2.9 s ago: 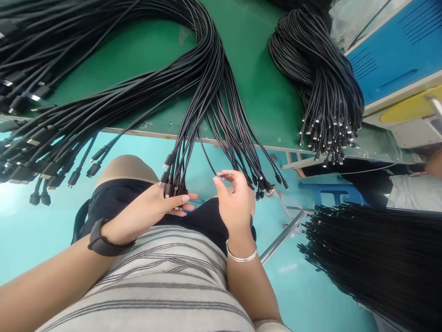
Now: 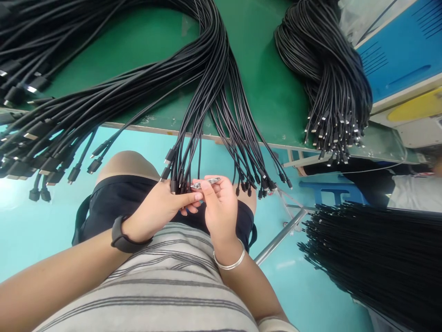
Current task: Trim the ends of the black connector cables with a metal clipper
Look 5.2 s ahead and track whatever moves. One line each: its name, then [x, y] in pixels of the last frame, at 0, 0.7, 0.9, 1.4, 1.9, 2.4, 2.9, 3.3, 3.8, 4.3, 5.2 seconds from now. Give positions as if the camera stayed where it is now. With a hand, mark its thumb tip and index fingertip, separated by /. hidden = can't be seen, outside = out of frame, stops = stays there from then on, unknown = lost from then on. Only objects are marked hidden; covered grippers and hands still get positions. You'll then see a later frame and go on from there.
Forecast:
metal nail clipper: [207, 183] [207, 180] [210, 180] [221, 176] [214, 189] [210, 189] [212, 188] [211, 187] [207, 185] stops
left hand: [205, 194]/[199, 198] [198, 200]/[201, 190] [195, 200]/[192, 199] [195, 196]/[191, 200] [200, 199]/[197, 199] [202, 199]/[202, 199] [202, 200]/[201, 200] [200, 196]/[200, 195] stops
right hand: [204, 180]/[205, 180] [208, 179]/[207, 177] [211, 178]/[211, 177] [215, 178]/[216, 173] [210, 190]/[216, 184] [209, 187]/[210, 185] [213, 184]/[213, 184] [211, 183]/[213, 183] [205, 184]/[207, 182] [210, 179]/[211, 182] [206, 181]/[208, 180]

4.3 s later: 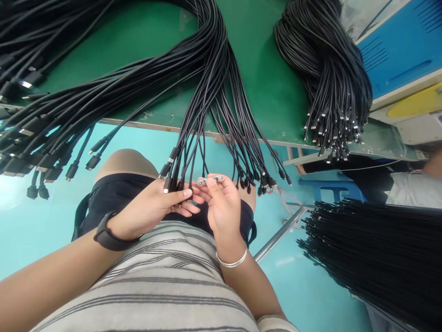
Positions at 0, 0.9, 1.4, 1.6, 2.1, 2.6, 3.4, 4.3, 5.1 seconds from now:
metal nail clipper: [210, 181] [207, 181] [205, 180] [209, 179] [233, 172] [228, 181] [211, 181] stops
left hand: [197, 192]/[198, 194] [196, 191]/[197, 196] [199, 193]/[197, 193] [199, 190]/[196, 193] [194, 183]/[197, 187] [196, 186]/[190, 189] [198, 186]/[191, 188] stops
right hand: [209, 176]/[210, 178] [205, 178]/[207, 177] [207, 179]/[207, 176] [207, 181]/[209, 177] [227, 173]/[230, 170] [220, 182]/[224, 178] [210, 177]/[212, 177] [212, 178]/[214, 177] [210, 174]/[212, 176]

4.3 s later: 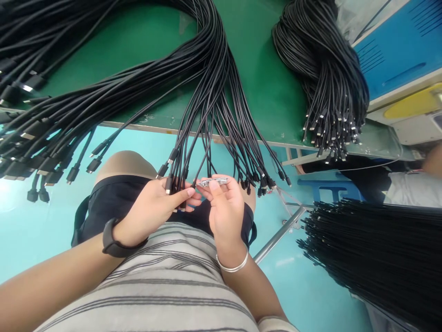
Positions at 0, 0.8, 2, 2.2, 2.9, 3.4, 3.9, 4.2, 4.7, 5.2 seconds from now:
metal nail clipper: [212, 183] [211, 180] [213, 165] [211, 166] [209, 168] [207, 166] [208, 166] [212, 168] [206, 175] [204, 176]
bunch of black connector cables: [198, 108] [199, 108] [201, 99] [199, 97] [197, 97] [198, 98] [200, 98] [201, 101] stops
left hand: [200, 189]/[192, 189] [199, 188]/[193, 188] [199, 176]/[194, 181] [198, 177]/[194, 185] [200, 177]/[193, 184] [197, 175]/[195, 180] [197, 175]/[197, 184] [198, 176]/[198, 187] [198, 177]/[192, 187] [197, 177]/[191, 184]
right hand: [213, 179]/[214, 178] [211, 176]/[212, 178] [213, 163]/[216, 162] [212, 162]/[213, 163] [209, 164]/[211, 165] [209, 163]/[210, 163] [208, 162]/[210, 165] [213, 163]/[213, 165] [201, 180]/[204, 170] [198, 182]/[200, 170]

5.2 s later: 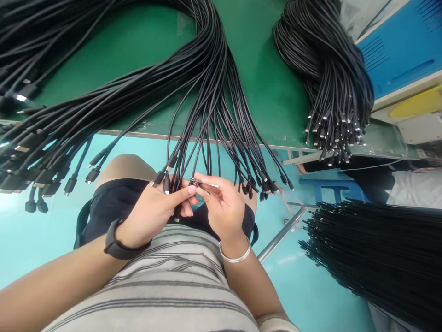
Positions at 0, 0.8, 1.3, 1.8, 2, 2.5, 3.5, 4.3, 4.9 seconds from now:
metal nail clipper: [204, 184] [207, 179] [227, 175] [209, 197] [207, 196] [207, 197] [204, 200] [217, 190] [215, 195]
left hand: [198, 185]/[191, 191] [202, 189]/[197, 196] [198, 207]/[197, 205] [198, 208]/[195, 214] [198, 208]/[196, 214] [198, 208]/[195, 215] [199, 210]/[193, 215] [193, 199]/[204, 206] [196, 205]/[197, 213]
right hand: [199, 190]/[201, 178] [203, 182]/[207, 174] [222, 178]/[221, 173] [208, 196]/[210, 192] [205, 195]/[207, 191] [203, 196]/[206, 192] [199, 200]/[204, 198] [210, 194]/[212, 188] [211, 197]/[215, 191]

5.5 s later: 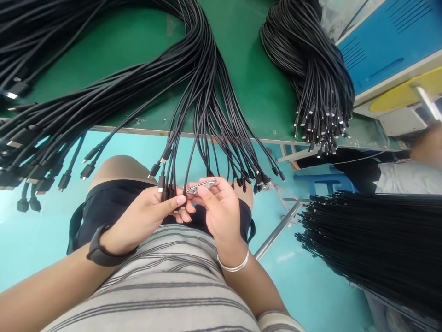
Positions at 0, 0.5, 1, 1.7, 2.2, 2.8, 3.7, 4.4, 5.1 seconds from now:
metal nail clipper: [202, 186] [204, 188] [201, 190] [203, 190] [202, 190] [211, 181] [202, 189] [205, 187] [201, 188]
left hand: [189, 197]/[190, 207] [194, 199]/[192, 207] [196, 198]/[192, 209] [197, 201]/[190, 210] [196, 198]/[189, 210] [195, 196]/[193, 199] [191, 198]/[191, 201] [194, 199]/[189, 199] [192, 199]/[195, 197]

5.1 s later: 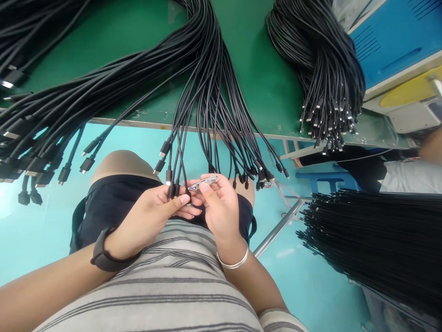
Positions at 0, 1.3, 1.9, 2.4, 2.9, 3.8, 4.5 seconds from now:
metal nail clipper: [203, 184] [243, 167] [204, 179] [202, 179] [202, 178] stops
left hand: [194, 195]/[197, 193] [185, 180]/[190, 187] [193, 187]/[181, 191] [193, 187]/[181, 191] [196, 196]/[180, 192] [193, 187]/[192, 191] [196, 192]/[195, 192]
right hand: [201, 182]/[204, 179] [237, 169]/[238, 165] [205, 176]/[207, 174] [200, 175]/[203, 174] [200, 174]/[204, 174] [201, 174]/[204, 172] [199, 174]/[201, 171]

